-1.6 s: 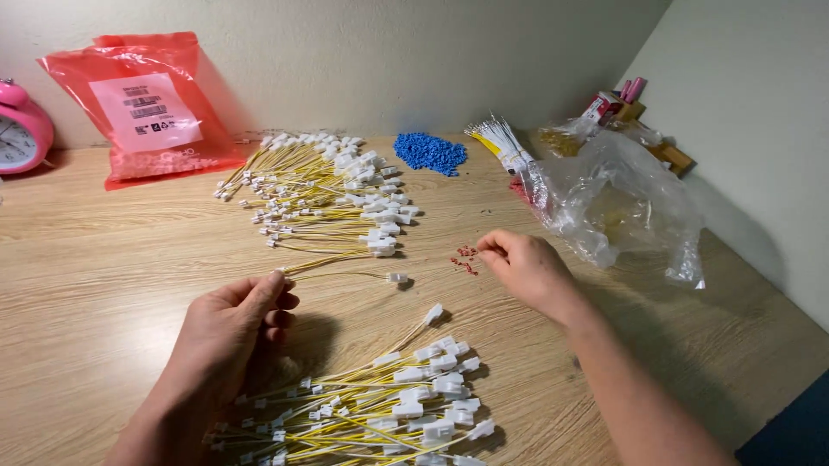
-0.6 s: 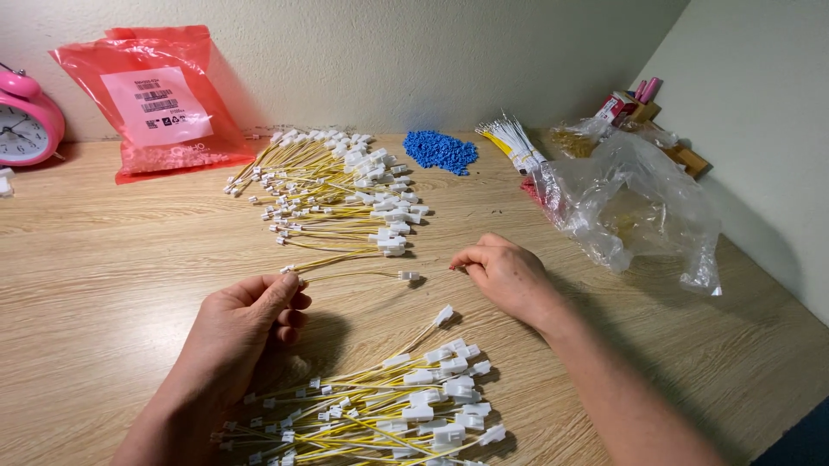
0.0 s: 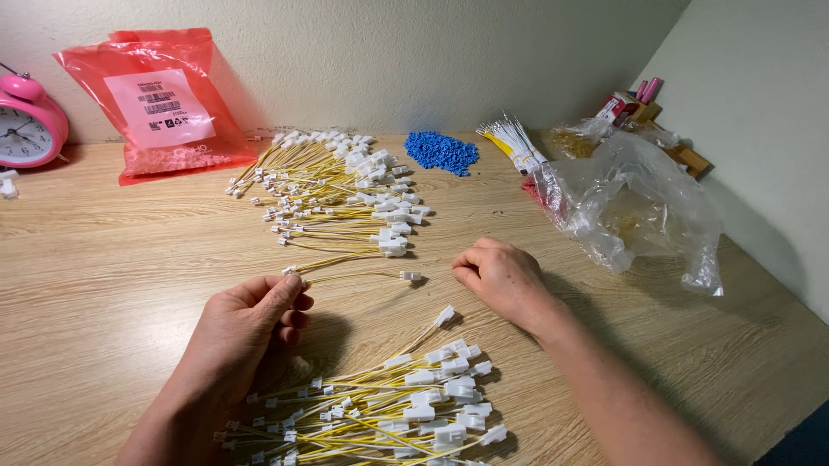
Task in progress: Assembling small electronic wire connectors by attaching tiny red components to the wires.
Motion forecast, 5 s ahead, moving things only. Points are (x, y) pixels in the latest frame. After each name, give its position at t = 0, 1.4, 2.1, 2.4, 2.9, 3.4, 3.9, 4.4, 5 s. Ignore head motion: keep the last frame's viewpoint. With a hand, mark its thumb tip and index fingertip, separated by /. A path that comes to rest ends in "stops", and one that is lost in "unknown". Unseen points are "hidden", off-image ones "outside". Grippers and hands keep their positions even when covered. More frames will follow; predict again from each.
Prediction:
yellow wire with white connectors: (354, 272) (327, 280) (309, 279) (317, 275) (311, 274) stops
tiny red component: hidden (336, 268) (305, 282) (303, 280) (302, 278) hidden hidden hidden hidden
right hand: (458, 271)/(459, 273) (338, 274)/(335, 270) (311, 280)/(297, 263) (304, 281)/(300, 266) (305, 281)/(307, 283) stops

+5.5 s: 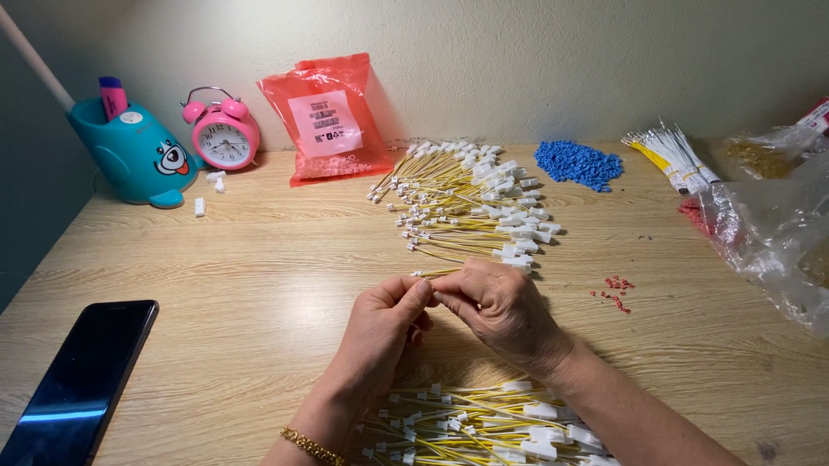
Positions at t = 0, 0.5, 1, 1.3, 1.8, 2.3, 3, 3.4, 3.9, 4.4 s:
tiny red component: hidden (435, 289) hidden hidden hidden (451, 271) hidden hidden hidden hidden
left hand: (428, 283)/(430, 305) (427, 280)/(433, 304) (423, 278)/(429, 302) (424, 279)/(431, 296) (425, 279)/(433, 292) (427, 278)/(430, 289) (431, 287)/(427, 275) (448, 290)/(455, 293) (437, 288)/(448, 293) (435, 285)/(442, 289)
right hand: (437, 295)/(432, 291) (442, 289)/(435, 292) (435, 290)/(431, 289) (434, 293)/(431, 287) (431, 299)/(427, 286) (458, 274)/(456, 275) (455, 284)/(450, 280) (447, 284)/(441, 287) (441, 289)/(430, 279) (443, 289)/(438, 280)

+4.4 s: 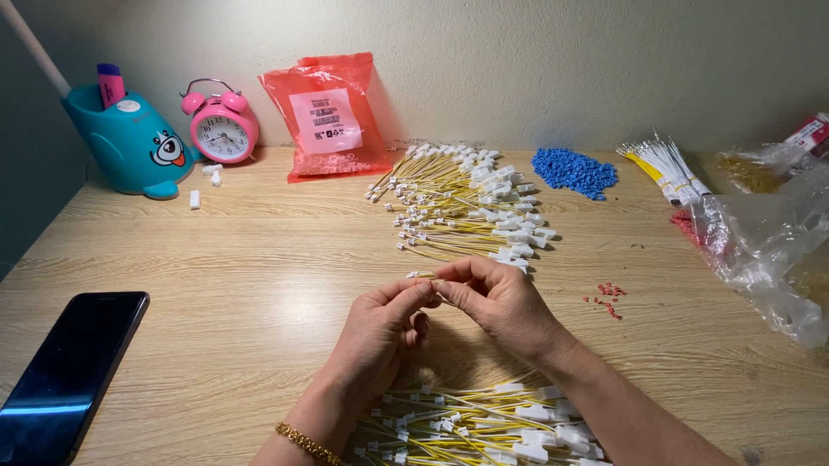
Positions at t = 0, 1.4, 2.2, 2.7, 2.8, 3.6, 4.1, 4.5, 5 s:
yellow wire with white connectors: (439, 291) (434, 286) (432, 292) (433, 291) (433, 293) (428, 281) (458, 293) stops
yellow wire with white connectors: hidden hidden hidden hidden hidden hidden (482, 391) (522, 377) (540, 325)
left hand: (431, 285)/(438, 290) (420, 279)/(433, 284) (422, 285)/(428, 297) (424, 284)/(429, 296) (425, 286)/(430, 298) (422, 275)/(429, 287) (407, 261)/(396, 257) (471, 341)/(476, 327) (467, 396)/(451, 387)
right hand: (438, 289)/(434, 280) (443, 288)/(441, 287) (435, 295)/(438, 292) (433, 298)/(428, 292) (434, 299)/(429, 292) (434, 287)/(424, 279) (497, 387)/(504, 388) (533, 369)/(549, 372) (580, 326)/(574, 331)

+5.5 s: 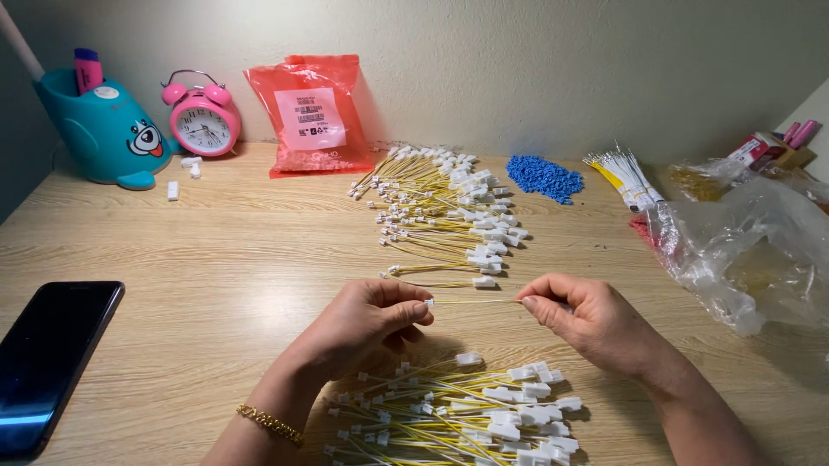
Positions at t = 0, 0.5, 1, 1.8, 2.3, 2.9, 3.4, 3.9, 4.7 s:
yellow wire with white connectors: (492, 302) (472, 292) (460, 293) (451, 290) (452, 292) (424, 282) (415, 290) stops
tiny red component: hidden hidden hidden (554, 288) (546, 293) (430, 283) hidden hidden hidden
left hand: (431, 312)/(433, 304) (412, 288)/(413, 282) (398, 295)/(404, 310) (395, 291)/(398, 301) (402, 292)/(404, 297) (407, 289)/(397, 291) (414, 285)/(421, 286) (412, 283)/(409, 299) (411, 285)/(407, 291)
right hand: (531, 304)/(520, 310) (502, 296)/(494, 291) (498, 293)/(501, 284) (562, 294)/(557, 292) (548, 292)/(553, 292) (431, 278)/(435, 294) (414, 278)/(418, 284) (413, 278)/(415, 284) (407, 286)/(402, 284)

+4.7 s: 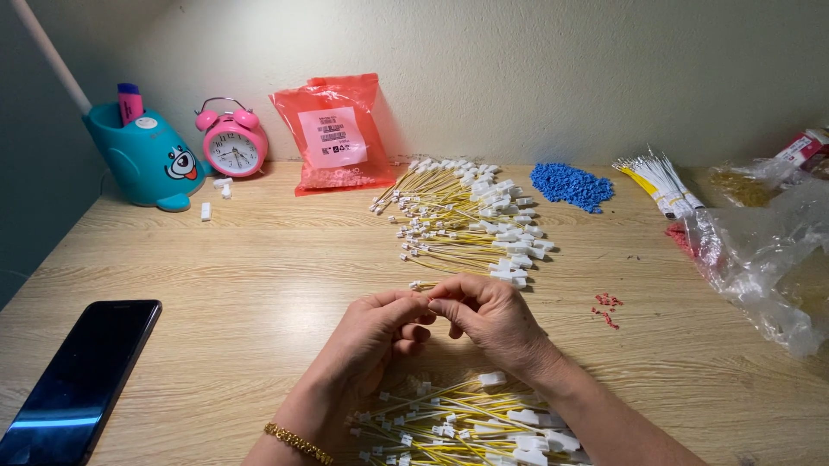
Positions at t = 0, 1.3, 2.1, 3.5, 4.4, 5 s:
yellow wire with white connectors: (433, 308) (435, 302) (435, 300) (440, 299) (473, 307) (477, 309)
yellow wire with white connectors: hidden hidden hidden hidden (458, 383) (492, 303)
left hand: (433, 305)/(429, 311) (426, 302)/(426, 309) (428, 299)/(426, 311) (431, 298)/(426, 309) (421, 288)/(415, 265) (413, 279)/(432, 302)
right hand: (429, 305)/(424, 303) (435, 303)/(435, 302) (433, 303)/(435, 302) (445, 301)/(435, 302) (474, 382)/(474, 376) (550, 313)/(546, 309)

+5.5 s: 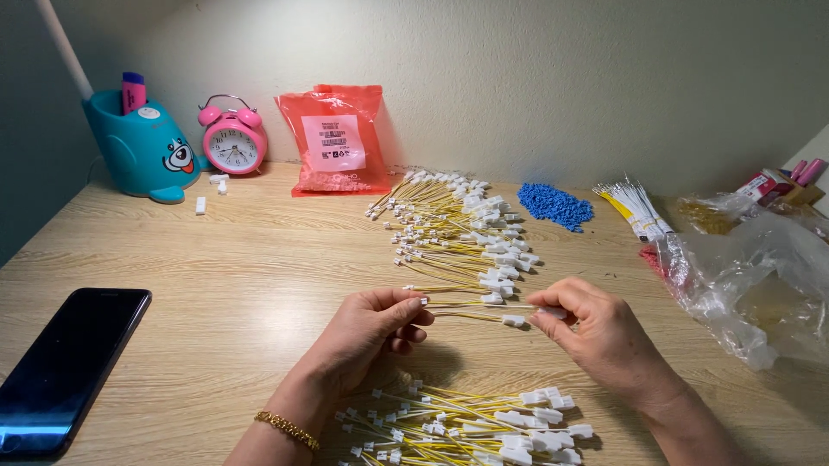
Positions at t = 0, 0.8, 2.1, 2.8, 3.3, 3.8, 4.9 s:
yellow wire with white connectors: (486, 306) (466, 306) (465, 309) (465, 310) (467, 309) (468, 311) (434, 308)
tiny red component: hidden hidden (566, 321) (565, 326) (562, 327) hidden (432, 306)
right hand: (535, 317)/(528, 305) (567, 300)/(562, 284) (569, 315)/(569, 312) (568, 327)/(567, 323) (568, 323)/(571, 325) (564, 325)/(567, 333) (435, 302)/(442, 318)

